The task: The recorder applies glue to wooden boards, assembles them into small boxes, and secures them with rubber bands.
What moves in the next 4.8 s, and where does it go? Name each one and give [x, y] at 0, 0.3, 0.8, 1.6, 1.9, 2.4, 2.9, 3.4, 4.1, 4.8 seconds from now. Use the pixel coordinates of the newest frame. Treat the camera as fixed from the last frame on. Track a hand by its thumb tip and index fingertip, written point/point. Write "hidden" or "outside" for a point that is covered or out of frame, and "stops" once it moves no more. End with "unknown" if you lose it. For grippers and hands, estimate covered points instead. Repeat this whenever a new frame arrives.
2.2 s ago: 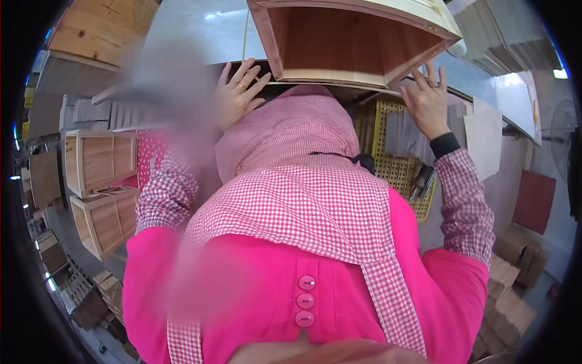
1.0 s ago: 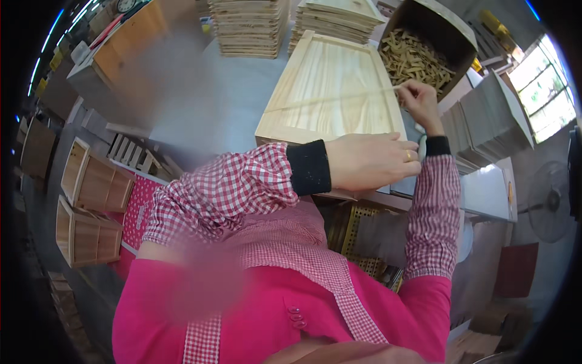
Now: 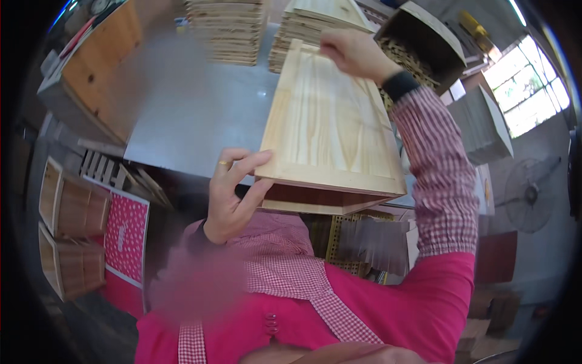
wooden box: [332, 132] [328, 122] [327, 120] [319, 169] [319, 169] [319, 169] [319, 169] [319, 169] [325, 129] [323, 114]
tan rubber band: hidden hidden hidden [306, 222] [276, 320] [310, 216] [306, 230] [341, 175] stops
left hand: [266, 185]/[266, 155] [255, 180]/[255, 151] [247, 187]/[251, 161] [327, 210]/[325, 163] [269, 279]/[261, 262] [227, 190]/[223, 179] [231, 209]/[245, 199] [234, 212]/[248, 203] [292, 66]/[285, 81] [245, 1]/[230, 15]
right hand: [322, 50]/[326, 46] [335, 72]/[339, 70] [393, 53]/[393, 50] [349, 190]/[349, 187] [342, 262]/[347, 258] [418, 200]/[422, 207] [364, 215]/[366, 215] [370, 219]/[368, 214] [372, 86]/[365, 91] [391, 58]/[421, 33]

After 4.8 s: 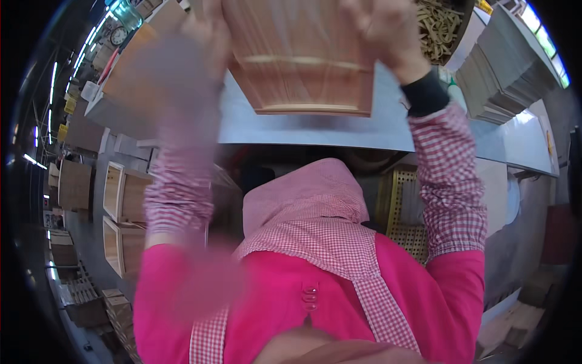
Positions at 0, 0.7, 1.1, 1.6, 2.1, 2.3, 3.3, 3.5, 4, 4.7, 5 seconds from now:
wooden box: [302, 55] [294, 50] [304, 57] [294, 53] [288, 49] [310, 50] [271, 3] [288, 7] [298, 18] [301, 34] [300, 30]
left hand: outside/[217, 9] [219, 64]/[223, 60] outside outside [194, 14]/[199, 2] [223, 67]/[227, 62] [200, 27]/[206, 11] [221, 51]/[216, 27] [204, 28]/[208, 12] outside outside
right hand: outside [331, 63]/[346, 30] [349, 74]/[344, 86] [359, 78]/[359, 91] outside outside outside [411, 5]/[406, 5] [391, 18]/[389, 24] outside outside

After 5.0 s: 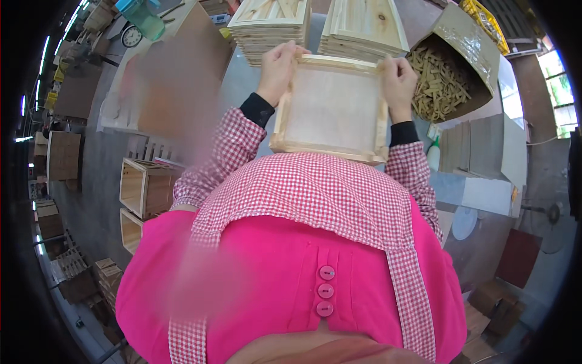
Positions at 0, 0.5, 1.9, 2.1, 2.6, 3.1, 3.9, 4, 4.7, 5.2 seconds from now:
wooden box: [333, 109] [323, 106] [317, 109] [315, 107] [296, 113] [294, 111] [317, 101] stops
tan rubber band: hidden hidden hidden hidden hidden [445, 92] [322, 105] [315, 80] [315, 66] [315, 111]
left hand: [294, 42]/[309, 55] [257, 51]/[275, 58] [276, 34]/[293, 50] [278, 33]/[289, 48] [250, 44]/[258, 55] [248, 44]/[253, 55] [309, 113]/[310, 115] [279, 85]/[267, 84] [261, 78]/[257, 73] [264, 149]/[258, 123]
right hand: [386, 59]/[385, 69] [412, 104]/[403, 103] [374, 57]/[375, 70] [376, 57]/[375, 68] [435, 84]/[437, 85] [436, 89]/[439, 92] [349, 141]/[346, 122] [372, 103]/[380, 97] [382, 99]/[403, 99] [381, 155]/[392, 141]

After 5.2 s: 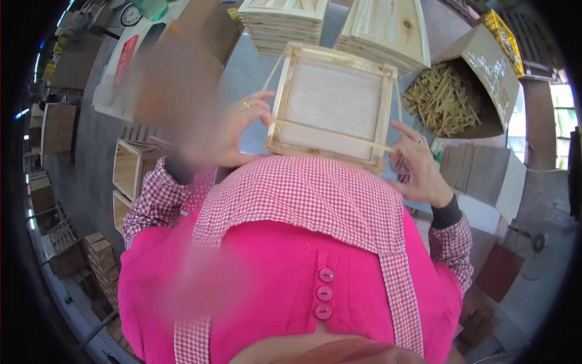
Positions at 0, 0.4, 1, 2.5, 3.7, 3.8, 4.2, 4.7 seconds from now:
wooden box: [333, 107] [333, 107] [333, 107] [348, 125] [352, 143] [350, 141] [341, 133] [339, 129]
tan rubber band: [332, 134] [327, 154] [338, 167] stops
left hand: [270, 157]/[266, 129] [266, 140]/[256, 136] [262, 105]/[270, 86] [303, 101]/[308, 99] [336, 90]/[336, 100] [330, 93]/[329, 92] [310, 70]/[318, 69] [283, 67]/[287, 66]
right hand: [387, 175]/[400, 163] [381, 170]/[399, 174] [390, 139]/[399, 112] [380, 156]/[371, 161] [419, 152]/[419, 136] [414, 152]/[415, 134] [399, 139]/[406, 119] [412, 146]/[410, 124]

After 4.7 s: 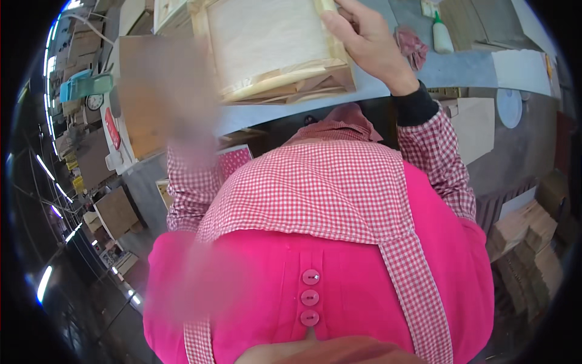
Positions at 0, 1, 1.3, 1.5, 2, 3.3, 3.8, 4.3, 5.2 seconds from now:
wooden box: [273, 47] [275, 45] [280, 37] [264, 37] [317, 46] [254, 49] [245, 39] [250, 30] [246, 36]
pink cloth rag: [411, 47] [360, 103] [361, 83] [384, 61] [411, 83] [389, 63] [343, 60] [358, 67] [390, 66]
left hand: [203, 41]/[213, 37] [203, 30]/[215, 28] [201, 32]/[215, 30] [183, 63]/[198, 56] [247, 31]/[273, 28] [256, 69]/[226, 16] [323, 61]/[322, 7] [321, 59]/[316, 5] [322, 66]/[318, 8]
right hand: [333, 2]/outside [356, 94]/[361, 97] [366, 84]/[371, 84] [380, 50]/[388, 46] [390, 47]/[379, 43] [393, 61]/[401, 56] [341, 56]/[349, 44] [365, 52]/[369, 45] [337, 40]/[344, 49]

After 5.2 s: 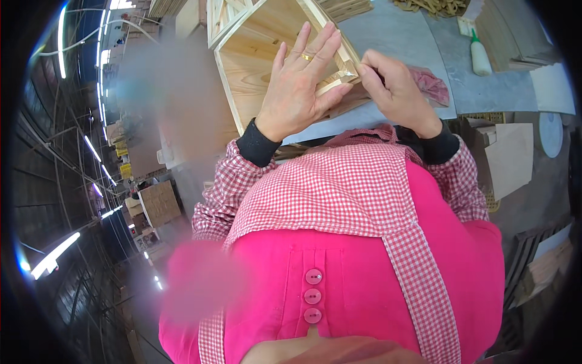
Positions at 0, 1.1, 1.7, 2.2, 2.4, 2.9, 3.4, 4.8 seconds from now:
wooden box: [280, 64] [256, 98] [254, 97] [259, 93] [255, 94] [276, 70] [294, 58] [292, 75]
tan rubber band: hidden [240, 115] [239, 133] [242, 118] [239, 90] [262, 73] [250, 84] hidden
left hand: [349, 92]/[340, 36] [253, 88]/[264, 84] [252, 101]/[259, 101] [246, 77]/[261, 78] [233, 47]/[252, 48] [245, 25]/[254, 30] [240, 40]/[249, 36] [261, 105]/[263, 102]
right hand: [360, 67]/[369, 75] [281, 120]/[256, 121] [283, 116]/[259, 117] [287, 115]/[266, 115] [285, 117]/[264, 116] [290, 120]/[266, 121] [280, 71]/[251, 67] [319, 44]/[310, 18]

